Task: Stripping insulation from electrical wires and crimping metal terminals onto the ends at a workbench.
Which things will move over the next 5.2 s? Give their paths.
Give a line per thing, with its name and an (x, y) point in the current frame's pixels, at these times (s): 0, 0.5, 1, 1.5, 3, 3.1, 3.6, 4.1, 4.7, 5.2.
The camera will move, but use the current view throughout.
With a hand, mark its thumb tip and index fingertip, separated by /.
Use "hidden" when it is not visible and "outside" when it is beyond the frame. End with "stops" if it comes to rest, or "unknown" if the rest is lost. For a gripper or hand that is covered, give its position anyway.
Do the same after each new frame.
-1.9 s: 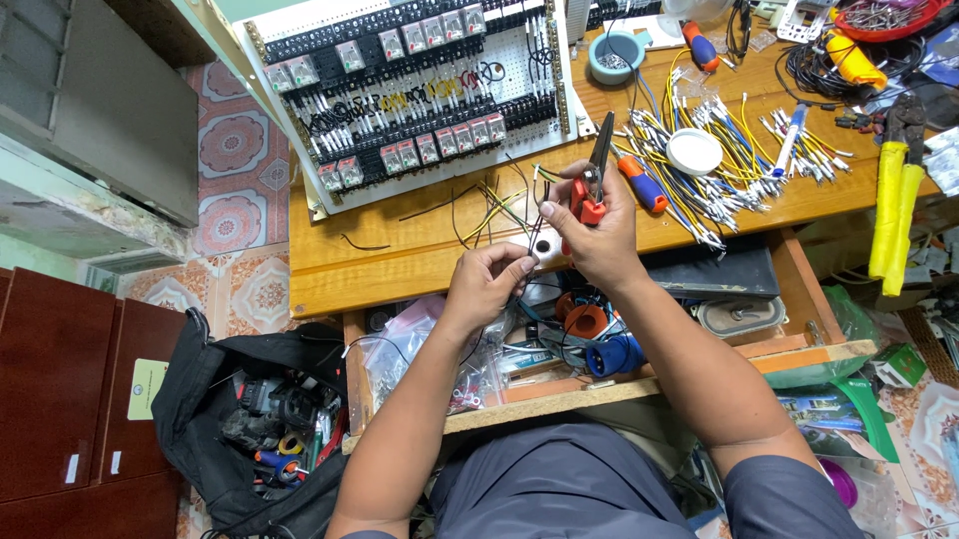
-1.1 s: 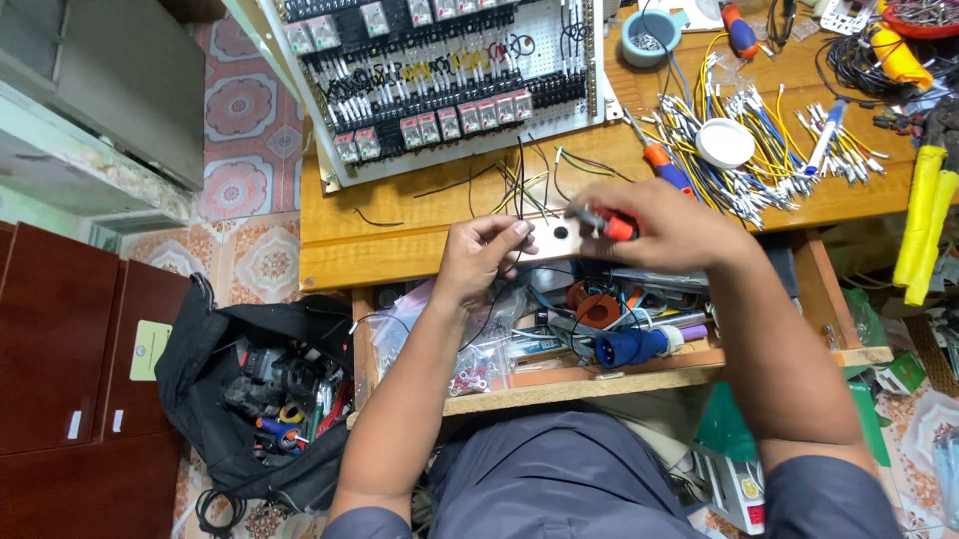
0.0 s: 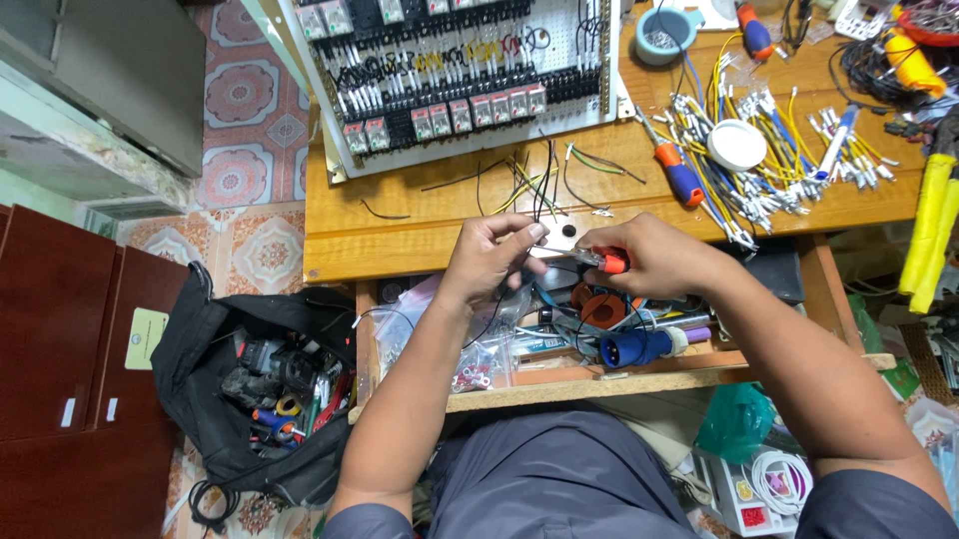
red-handled wire cutters: (590, 258) (600, 263) (585, 154) (641, 142) (582, 191) (583, 189) (579, 197) (580, 193) (576, 197) (645, 163)
short black wire piece: (545, 183) (533, 174) (542, 183) hidden hidden hidden hidden hidden hidden (572, 205)
left hand: (541, 230)/(545, 232) (533, 215)/(534, 214) (537, 225)/(539, 222) (512, 204)/(493, 190) (531, 214)/(521, 193) (536, 219)/(525, 198) (536, 219)/(528, 200) (539, 220)/(531, 203) (540, 221)/(534, 207) (552, 236)/(553, 226)
right hand: (581, 276)/(591, 271) (601, 282)/(586, 261) (545, 182)/(558, 160) (590, 156)/(610, 137) (538, 210)/(547, 177) (539, 209)/(547, 180) (542, 209)/(552, 182) (541, 211)/(548, 181) (543, 214)/(547, 185) (596, 168)/(609, 148)

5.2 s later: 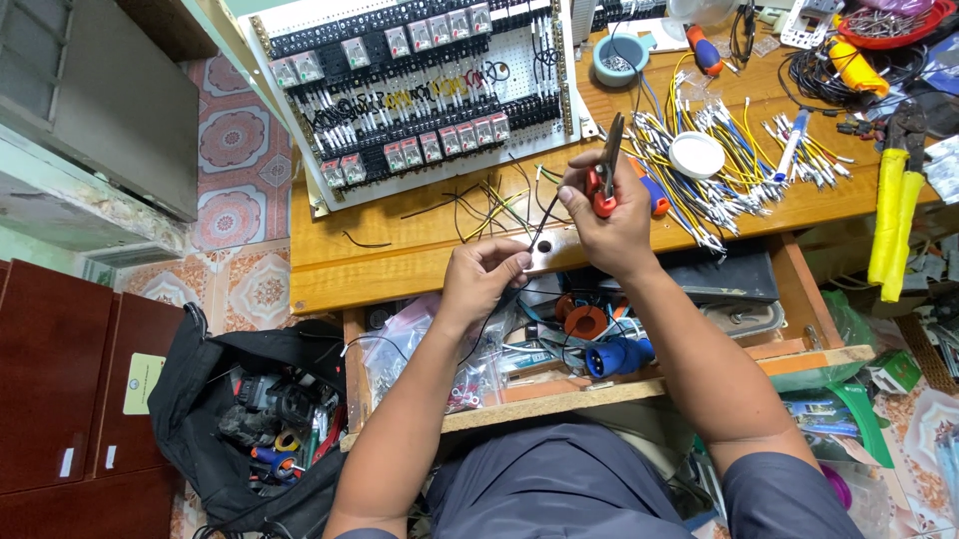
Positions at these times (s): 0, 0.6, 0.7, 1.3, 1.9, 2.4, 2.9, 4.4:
red-handled wire cutters: (605, 177) (613, 172) (613, 172) (579, 197) (558, 262) (560, 261) (567, 261) (603, 170)
short black wire piece: (544, 222) (548, 219) (548, 218) (487, 198) (483, 197) (487, 197) (500, 204) hidden
left hand: (529, 252)/(529, 243) (528, 260)/(531, 252) (529, 261)/(532, 253) (500, 236)/(500, 233) (501, 235)/(500, 234) (505, 236)/(504, 235) (511, 239)/(510, 235) (451, 223)/(466, 216)
right hand: (561, 185)/(570, 165) (566, 179)/(579, 159) (566, 180)/(579, 159) (556, 225)/(560, 202) (560, 282)/(565, 274) (562, 281)/(566, 274) (586, 275)/(571, 260) (552, 188)/(561, 165)

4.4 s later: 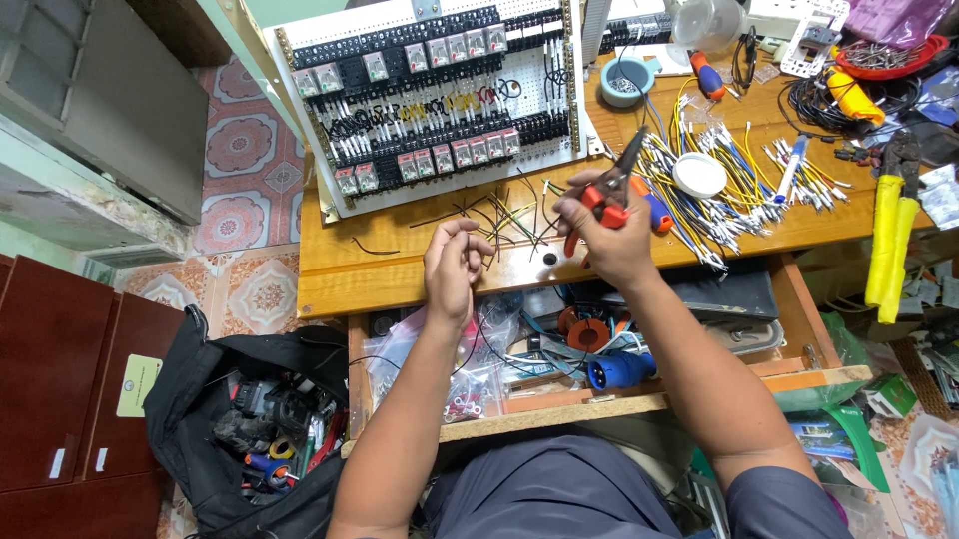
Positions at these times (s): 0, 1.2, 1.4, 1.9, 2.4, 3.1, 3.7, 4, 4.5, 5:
red-handled wire cutters: (611, 186) (580, 208) (565, 220) (566, 218) (550, 231) (546, 236) (546, 229) (546, 229) (597, 198) (593, 196)
left hand: (461, 232)/(475, 226) (522, 259)/(508, 225) (522, 257)/(509, 225) (521, 256)/(508, 226) (521, 256)/(510, 228) (521, 257)/(511, 229) (521, 258)/(511, 228) (519, 256)/(516, 241) (529, 263)/(533, 257) (532, 267)/(535, 265)
right hand: (562, 201)/(571, 180) (539, 220)/(546, 194) (525, 237)/(531, 211) (531, 232)/(536, 208) (521, 244)/(520, 221) (518, 247)/(515, 220) (519, 248)/(514, 224) (522, 244)/(521, 219) (560, 206)/(566, 187) (555, 211)/(559, 188)

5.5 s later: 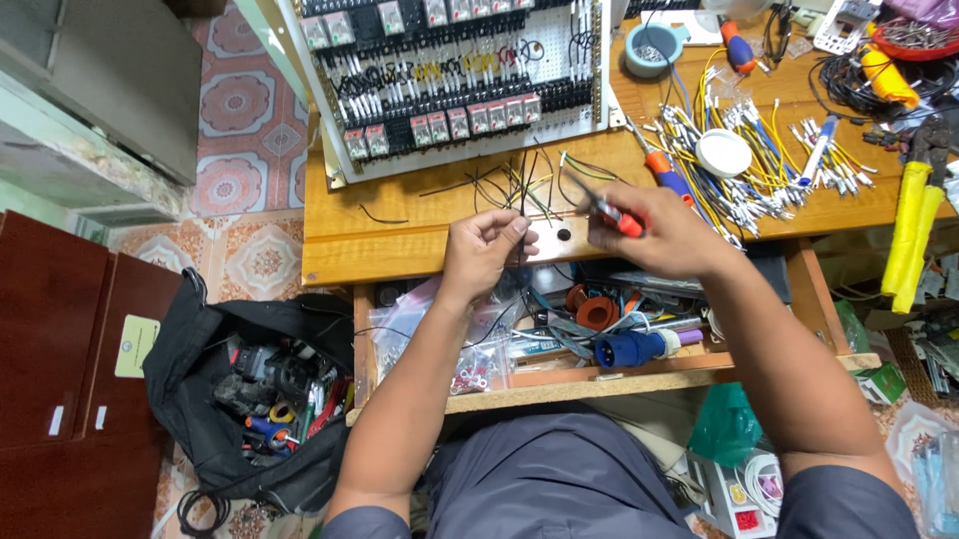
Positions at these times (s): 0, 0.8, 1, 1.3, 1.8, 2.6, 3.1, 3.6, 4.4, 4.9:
red-handled wire cutters: (608, 211) (580, 270) (581, 270) (580, 267) (600, 171) (643, 151) (549, 220) (574, 167) (582, 156) (584, 169)
long thin black wire: (485, 332) (488, 332) (489, 332) (491, 329) (487, 322) (487, 322) (493, 310) (510, 288) (504, 289) (512, 306)
short black wire piece: (524, 183) (527, 185) (528, 184) (536, 185) (543, 189) hidden hidden hidden hidden hidden
left hand: (525, 218)/(526, 217) (528, 218)/(531, 219) (528, 220)/(531, 219) (530, 224)/(532, 226) (536, 225)/(538, 223) (500, 206)/(479, 186) (491, 205)/(483, 182) (512, 157)/(504, 127) (537, 189)/(532, 181) (543, 198)/(540, 188)
right hand: (588, 240)/(585, 216) (580, 290)/(582, 286) (583, 288)/(581, 283) (605, 287)/(585, 263) (561, 197)/(561, 172) (593, 159)/(610, 138) (516, 235)/(518, 211) (526, 196)/(530, 164) (542, 174)/(550, 139) (546, 181)/(553, 144)

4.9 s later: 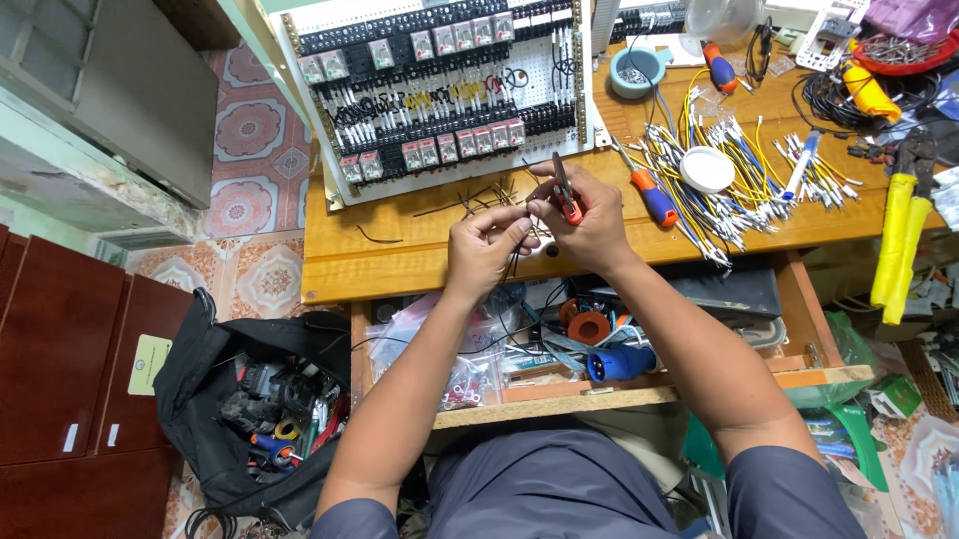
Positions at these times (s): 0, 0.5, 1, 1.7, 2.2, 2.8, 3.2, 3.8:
red-handled wire cutters: (565, 192) (589, 174) (597, 169) (582, 251) (575, 267) stops
long thin black wire: (501, 322) (503, 326) (500, 329) (494, 331) (489, 350) stops
short black wire piece: hidden (540, 208) (542, 210) (512, 188) (517, 190) stops
left hand: (529, 219)/(527, 210) (539, 234)/(542, 228) (535, 238)/(541, 230) (516, 224)/(516, 218) (522, 229)/(521, 223) stops
right hand: (530, 203)/(535, 169) (542, 188)/(555, 153) (548, 183)/(563, 149) (567, 272)/(582, 262) (571, 289)/(579, 278) (570, 289)/(571, 278) (566, 288)/(573, 278) (582, 284)/(558, 251)

